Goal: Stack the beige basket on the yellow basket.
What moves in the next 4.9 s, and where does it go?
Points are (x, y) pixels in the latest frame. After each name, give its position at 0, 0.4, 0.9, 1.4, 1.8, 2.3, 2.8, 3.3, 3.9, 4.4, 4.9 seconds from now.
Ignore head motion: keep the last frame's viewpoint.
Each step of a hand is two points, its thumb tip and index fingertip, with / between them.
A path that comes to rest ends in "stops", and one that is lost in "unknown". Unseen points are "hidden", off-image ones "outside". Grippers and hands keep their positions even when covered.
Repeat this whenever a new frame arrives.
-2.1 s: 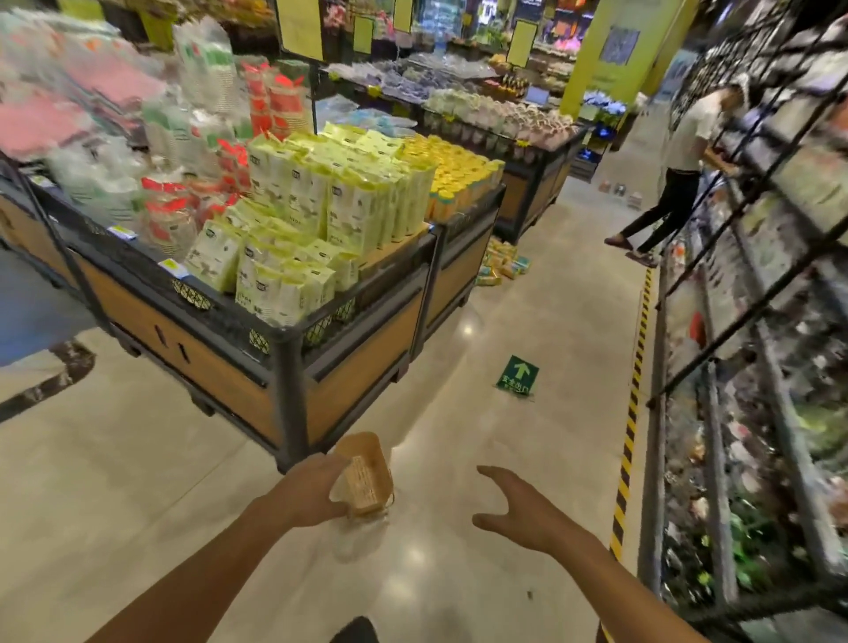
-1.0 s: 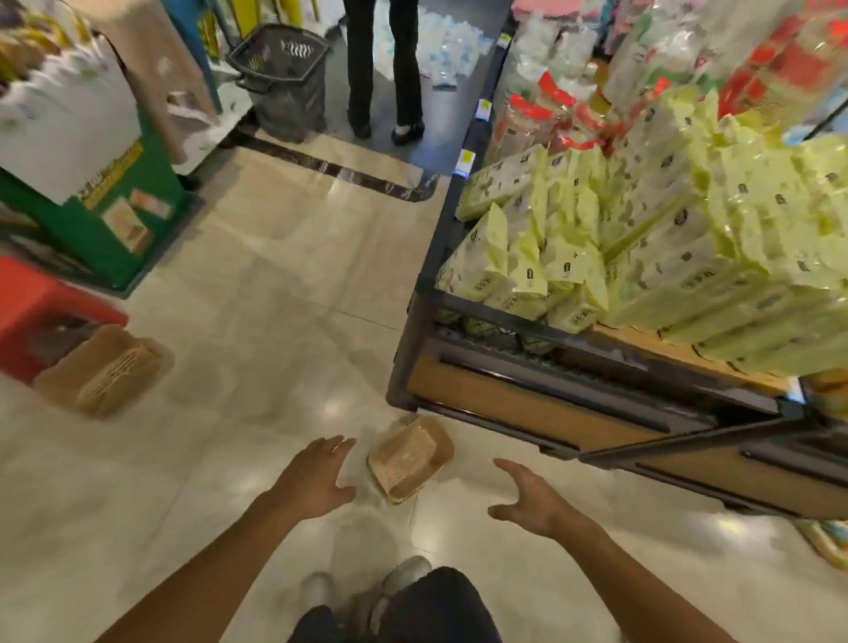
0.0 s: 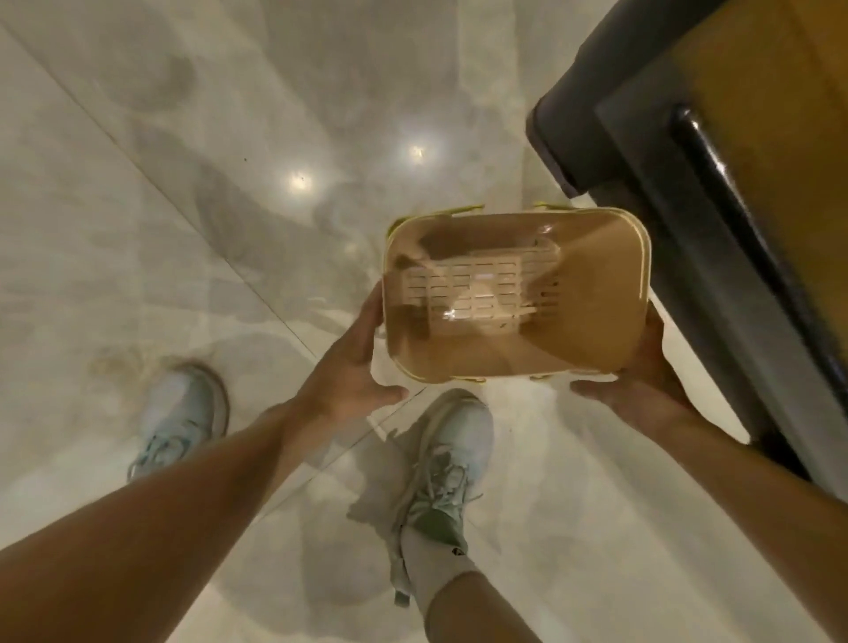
beige plastic basket: (514, 294) (465, 254) hidden hidden hidden hidden hidden hidden hidden hidden hidden
left hand: (415, 397)/(398, 282) (348, 399)/(280, 234) unknown
right hand: (567, 380)/(628, 292) (553, 385)/(598, 280) unknown

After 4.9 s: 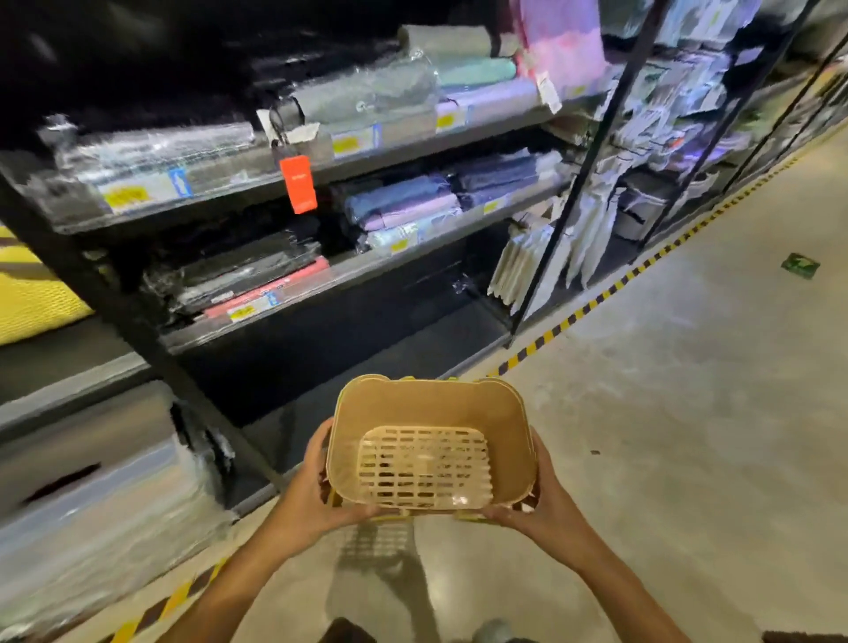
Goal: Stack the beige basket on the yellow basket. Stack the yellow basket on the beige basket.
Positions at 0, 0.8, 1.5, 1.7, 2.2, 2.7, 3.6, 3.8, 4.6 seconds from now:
beige plastic basket: (431, 445) (439, 403) (434, 442) (434, 444) (426, 450) stops
left hand: (381, 514)/(342, 418) (430, 432)/(378, 398) (434, 480)/(398, 450) (436, 489)/(403, 452) (412, 469)/(382, 456) outside outside outside outside
right hand: (482, 512)/(521, 421) (495, 417)/(480, 376) (468, 440)/(465, 416) (470, 448)/(462, 420) (471, 404)/(455, 394) (365, 456)/(322, 450) outside outside outside

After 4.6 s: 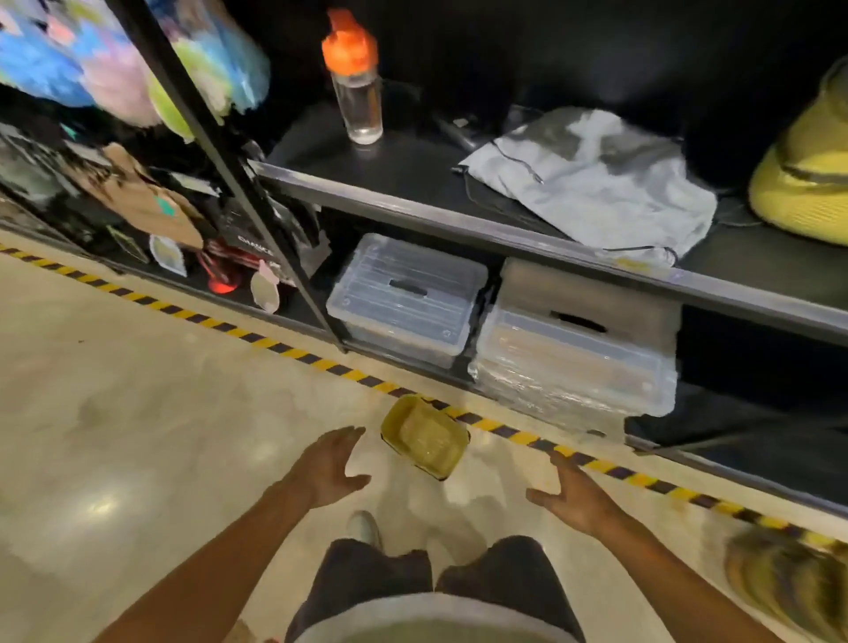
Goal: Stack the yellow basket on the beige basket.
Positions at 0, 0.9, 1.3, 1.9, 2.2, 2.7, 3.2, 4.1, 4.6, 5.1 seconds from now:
yellow plastic basket: (425, 436) (425, 436) (425, 433) (443, 385) (435, 401) (578, 508) outside outside outside outside
left hand: (369, 475)/(359, 424) (380, 454)/(380, 413) (387, 438)/(390, 405) (375, 395)/(387, 342) (325, 426)/(355, 344) (439, 548)/(487, 396) outside outside outside outside
right hand: (524, 491)/(549, 448) (433, 486)/(460, 456) (437, 472)/(461, 445) (442, 455)/(501, 410) (424, 515)/(521, 461) outside outside unknown

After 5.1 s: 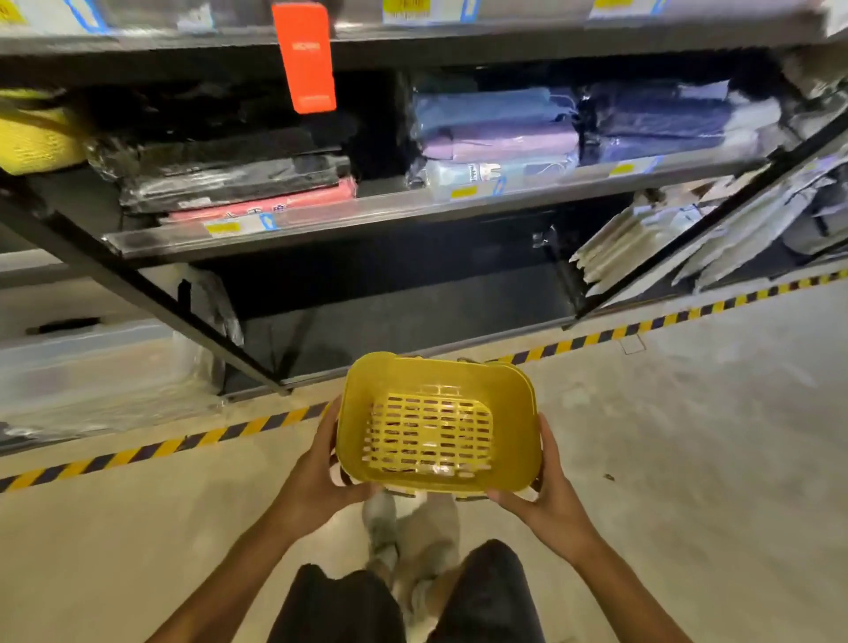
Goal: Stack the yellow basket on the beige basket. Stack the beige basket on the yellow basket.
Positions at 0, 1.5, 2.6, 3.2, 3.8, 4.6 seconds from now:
left hand: (382, 491)/(346, 400) (390, 469)/(354, 424) outside unknown
right hand: (491, 497)/(533, 421) (466, 427)/(452, 398) outside outside unknown

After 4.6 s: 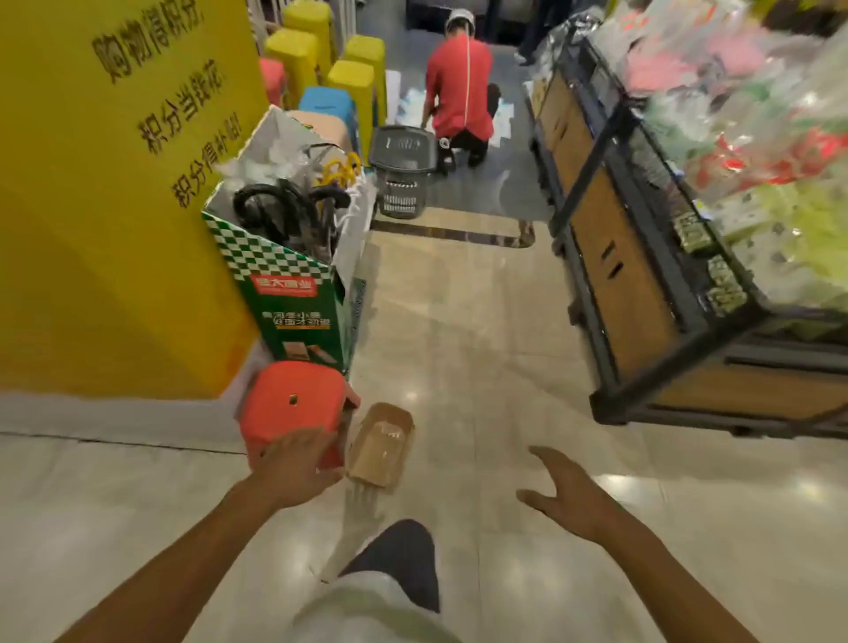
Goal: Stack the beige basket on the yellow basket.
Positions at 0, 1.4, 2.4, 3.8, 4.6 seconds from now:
beige plastic basket: (380, 445) (380, 445) (318, 482) outside outside
left hand: (342, 468)/(338, 436) (402, 476)/(361, 486) (362, 521)/(295, 556) outside outside
right hand: (518, 489)/(531, 445) (423, 421)/(395, 400) (367, 431)/(323, 426) outside outside

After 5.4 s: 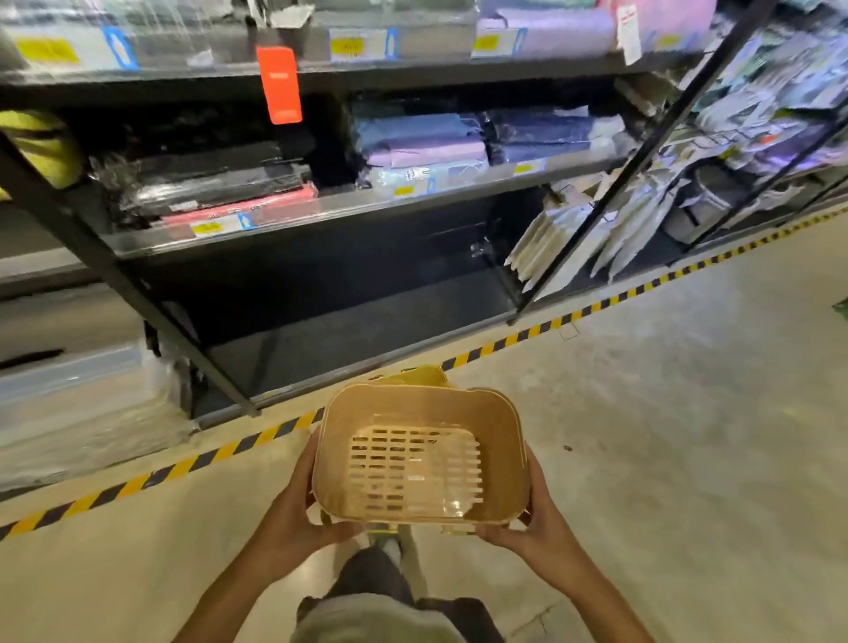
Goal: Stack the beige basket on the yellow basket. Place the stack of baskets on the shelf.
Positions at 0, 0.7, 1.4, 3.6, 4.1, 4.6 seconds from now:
yellow plastic basket: (413, 377) hidden hidden (369, 387) (362, 378) (358, 373)
beige plastic basket: (421, 456) (397, 388) (408, 395) (416, 365) (419, 369) (411, 368)
stack of nested baskets: (411, 378) hidden hidden (421, 400) stops
left hand: (361, 538)/(325, 433) (370, 427)/(338, 373) (399, 434)/(361, 399) (378, 467)/(355, 441) (372, 468)/(359, 445) (364, 453)/(360, 442)
right hand: (474, 530)/(515, 441) (454, 427)/(448, 381) (444, 409)/(447, 377) (426, 467)/(435, 432) (415, 459)/(427, 432) (428, 439)/(420, 438)

